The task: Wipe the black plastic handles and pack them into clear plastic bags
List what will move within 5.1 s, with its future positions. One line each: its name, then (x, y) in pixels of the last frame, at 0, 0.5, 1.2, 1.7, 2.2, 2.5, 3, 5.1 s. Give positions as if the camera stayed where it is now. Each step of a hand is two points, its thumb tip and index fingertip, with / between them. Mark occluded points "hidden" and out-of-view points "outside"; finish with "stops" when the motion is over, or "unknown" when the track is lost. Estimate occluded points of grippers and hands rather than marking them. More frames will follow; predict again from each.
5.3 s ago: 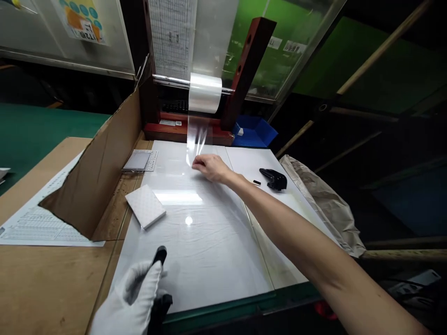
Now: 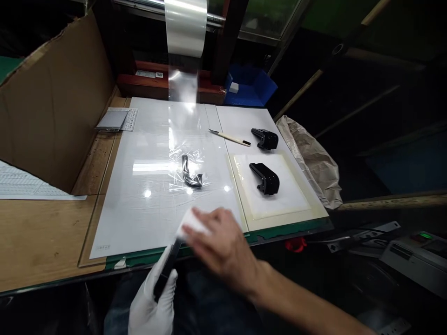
white sponge pad: (193, 226) (181, 249) (158, 270) (169, 266) (183, 248) (204, 240) (191, 276) (221, 250)
black curved plastic handle: (168, 267) (162, 280) (164, 285) (165, 288) (170, 268) (172, 252) (172, 274) hidden
right hand: (178, 270)/(171, 258) (178, 265)/(170, 248) (169, 266)/(157, 251) (186, 259)/(167, 251) (198, 249)/(180, 232) (209, 239)/(198, 222) (199, 264)/(181, 250) (216, 268)/(191, 236)

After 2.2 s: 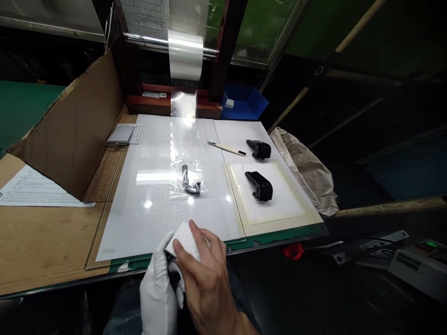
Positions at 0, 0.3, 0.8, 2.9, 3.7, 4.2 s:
white sponge pad: (184, 242) (204, 233) (193, 253) (196, 236) (188, 234) (183, 229)
black curved plastic handle: (172, 265) (174, 250) (174, 268) hidden (159, 264) (155, 274)
left hand: (169, 244)/(174, 238) (161, 247)/(174, 238) (173, 262)/(166, 239) unknown
right hand: (197, 248)/(182, 231) (207, 237)/(197, 223) (198, 255)/(182, 246) (211, 254)/(191, 231) (175, 268)/(149, 264) (166, 264)/(146, 251)

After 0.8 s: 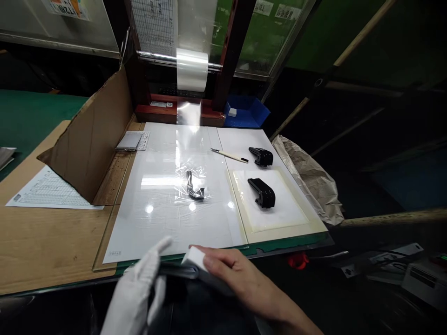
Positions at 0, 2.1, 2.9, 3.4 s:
white sponge pad: (196, 259) (198, 241) (191, 239) (186, 234)
black curved plastic handle: (178, 272) hidden (163, 268) (159, 278)
right hand: (202, 258)/(186, 250) (214, 257)/(195, 235) (179, 272)/(155, 267) (170, 267)/(152, 253)

